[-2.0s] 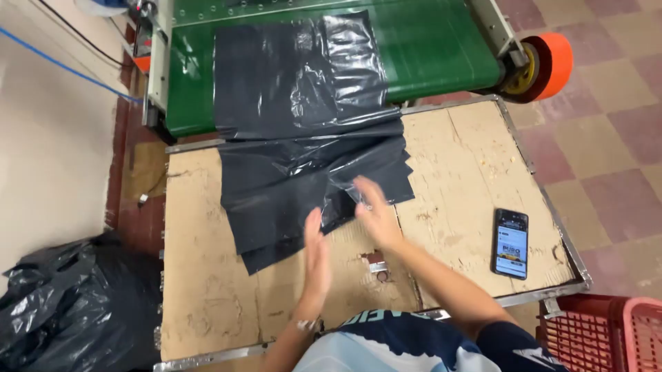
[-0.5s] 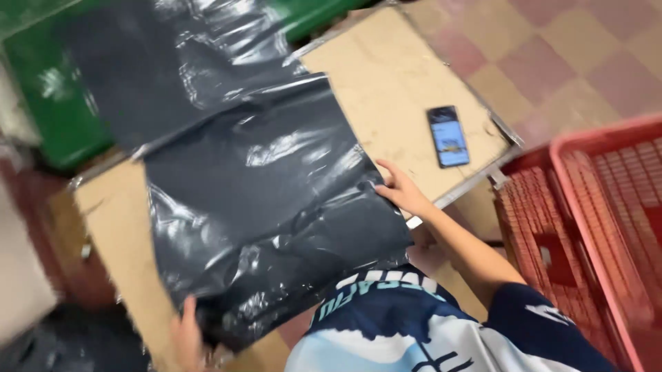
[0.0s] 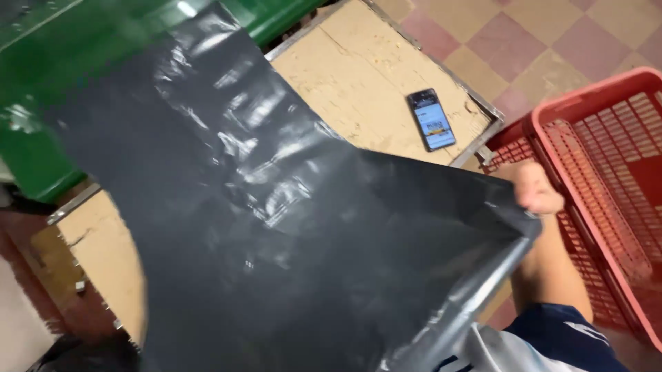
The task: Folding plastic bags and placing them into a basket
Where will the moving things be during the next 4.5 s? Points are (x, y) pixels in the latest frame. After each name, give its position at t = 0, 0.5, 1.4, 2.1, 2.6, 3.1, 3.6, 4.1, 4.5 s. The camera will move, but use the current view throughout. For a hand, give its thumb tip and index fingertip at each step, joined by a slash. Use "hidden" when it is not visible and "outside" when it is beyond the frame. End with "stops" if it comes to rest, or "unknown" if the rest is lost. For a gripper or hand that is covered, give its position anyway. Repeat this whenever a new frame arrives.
black plastic bag stack: (279, 217) (218, 172) (254, 198) (260, 195) (261, 188) (281, 219) (284, 219) (246, 207) (271, 215)
right hand: (524, 201)/(517, 199) (312, 67)/(321, 53) (357, 165)/(366, 154) (278, 94)/(281, 82) (292, 95)/(289, 81) (331, 114)/(327, 116) (293, 128)/(281, 112) (321, 106)/(322, 106) (363, 171)/(368, 173)

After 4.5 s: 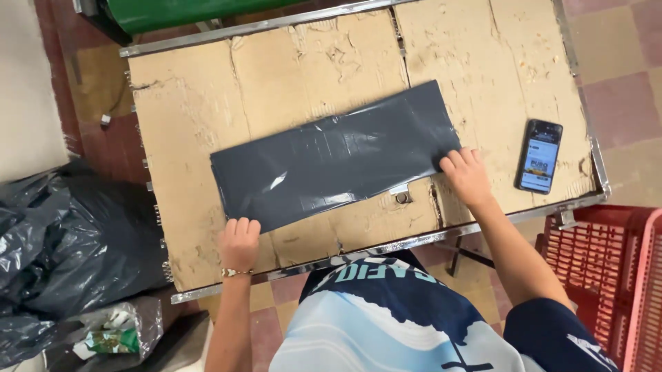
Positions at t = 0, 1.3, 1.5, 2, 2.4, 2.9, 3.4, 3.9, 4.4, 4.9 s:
black plastic bag stack: (336, 157) (320, 164) (318, 165) (337, 167) (378, 182) (409, 147) (417, 151) outside outside (594, 258)
left hand: (250, 222)/(251, 234) (270, 196)/(239, 180) (281, 230)/(266, 206) (279, 243)/(278, 240) (364, 161)/(367, 174) (354, 150)/(348, 161) (398, 128)/(389, 120) outside (617, 291)/(618, 283) (562, 281)/(556, 278)
right hand: (444, 162)/(447, 167) (526, 142)/(544, 127) (552, 152)/(560, 141) (407, 204)/(409, 172) (380, 235)/(373, 226) (417, 193)/(420, 187) (440, 207)/(467, 187) outside outside (636, 280)/(651, 271)

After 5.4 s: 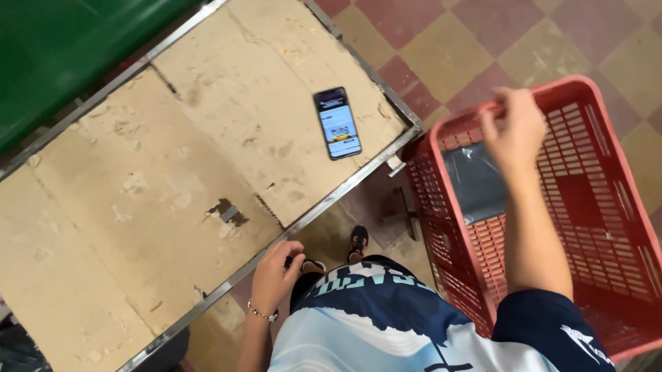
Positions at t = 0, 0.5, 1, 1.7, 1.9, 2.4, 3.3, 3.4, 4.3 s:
left hand: (300, 255)/(302, 252) (243, 327)/(246, 333) (202, 339)/(205, 343) (131, 243)/(133, 243) (131, 240)/(133, 245) (128, 240)/(132, 245) (135, 244)/(133, 250) (136, 244)/(133, 249) (121, 163)/(124, 163)
right hand: (487, 109)/(497, 93) (345, 263)/(349, 258) (231, 281)/(230, 242) (192, 195)/(185, 171) (194, 192)/(188, 168) (192, 190)/(192, 172) (199, 190)/(196, 175) (197, 190)/(196, 175) (195, 195)/(195, 175)

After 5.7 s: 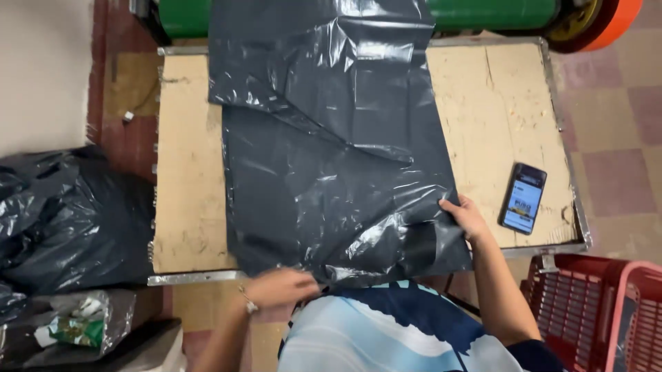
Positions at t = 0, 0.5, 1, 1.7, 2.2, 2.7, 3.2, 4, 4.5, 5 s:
black plastic bag stack: (333, 145) (328, 137) (334, 150) (334, 180) (330, 153) (334, 149) (335, 176) (322, 89) (327, 142) (331, 143)
left hand: (320, 287)/(316, 289) (295, 115)/(292, 116) (282, 161)/(277, 166) (271, 271)/(272, 274) (250, 219)/(233, 226) (236, 219)/(238, 219) (151, 205)/(135, 191) (214, 175)/(209, 175) (232, 233)/(221, 233) (338, 250)/(326, 215)
right hand: (436, 201)/(440, 197) (394, 169)/(390, 146) (420, 210)/(423, 209) (447, 254)/(443, 251) (417, 201)/(438, 198) (440, 206)/(441, 201) (552, 260)/(528, 260) (438, 152)/(441, 155) (450, 221)/(462, 201) (360, 243)/(358, 208)

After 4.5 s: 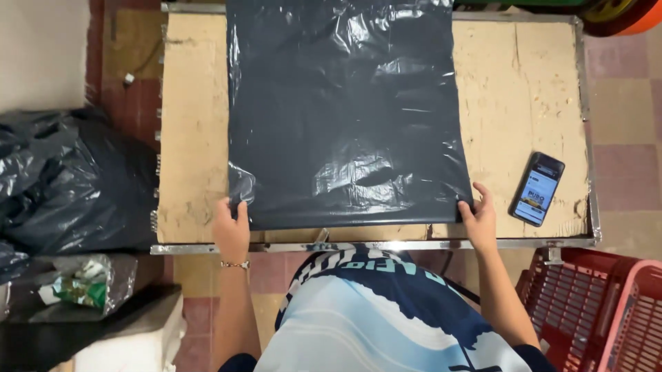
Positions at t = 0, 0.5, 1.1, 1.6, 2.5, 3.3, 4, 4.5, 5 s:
black plastic bag stack: (346, 114) (350, 116) (347, 116) (340, 123) (348, 112) (347, 146) (352, 150) (351, 148) (347, 160)
left hand: (243, 202)/(231, 201) (349, 225)/(339, 190) (311, 130)/(292, 107) (336, 100)/(332, 72) (324, 78)/(318, 57) (210, 94)/(203, 80) (249, 72)/(245, 70) (224, 137)/(226, 139) (253, 213)/(251, 212)
right hand: (463, 203)/(477, 185) (371, 220)/(372, 185) (382, 140)/(401, 106) (342, 107)/(343, 80) (426, 26)/(433, 19) (473, 87)/(463, 78) (432, 71)/(435, 61) (477, 135)/(477, 131) (439, 208)/(446, 200)

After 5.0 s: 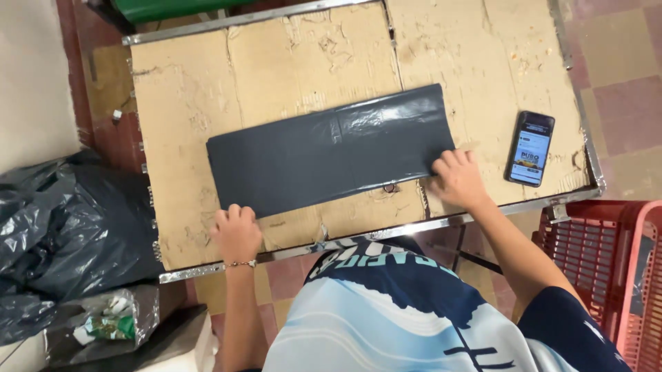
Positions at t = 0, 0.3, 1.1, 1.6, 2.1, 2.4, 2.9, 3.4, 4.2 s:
black plastic bag stack: (331, 152) (333, 151) (331, 151) (333, 162) (377, 152) (380, 153) (381, 152) (401, 157) outside
left hand: (250, 222)/(248, 222) (336, 191)/(322, 162) (283, 162)/(258, 132) (295, 222)/(289, 221) (303, 146)/(315, 156) (319, 160)/(318, 159) (321, 159)/(318, 162) (373, 122)/(370, 114) (474, 194)/(474, 181)
right hand: (433, 181)/(438, 171) (335, 194)/(337, 153) (373, 119)/(384, 87) (318, 224)/(304, 190) (389, 187)/(375, 199) (386, 206)/(383, 204) (401, 197)/(398, 199) (432, 189)/(450, 168) outside

